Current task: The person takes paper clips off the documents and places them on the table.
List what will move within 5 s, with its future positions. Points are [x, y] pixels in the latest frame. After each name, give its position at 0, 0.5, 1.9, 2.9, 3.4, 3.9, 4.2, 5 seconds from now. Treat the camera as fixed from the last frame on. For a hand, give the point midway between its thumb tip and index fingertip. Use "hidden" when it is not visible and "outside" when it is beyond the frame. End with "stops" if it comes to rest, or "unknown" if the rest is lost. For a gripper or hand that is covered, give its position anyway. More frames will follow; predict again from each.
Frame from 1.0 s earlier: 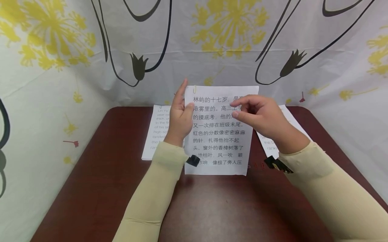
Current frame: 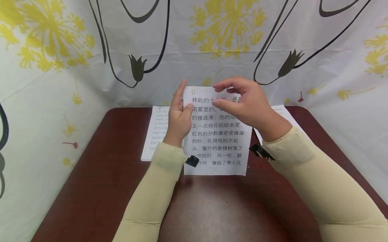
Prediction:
yellow paper clip: [193, 90] [193, 90] [195, 91] [194, 91] [195, 90] [196, 87] [198, 84] [201, 81]
right hand: [217, 95] [206, 93] [198, 91] [198, 90] [199, 89] [199, 87] [199, 84] [201, 80]

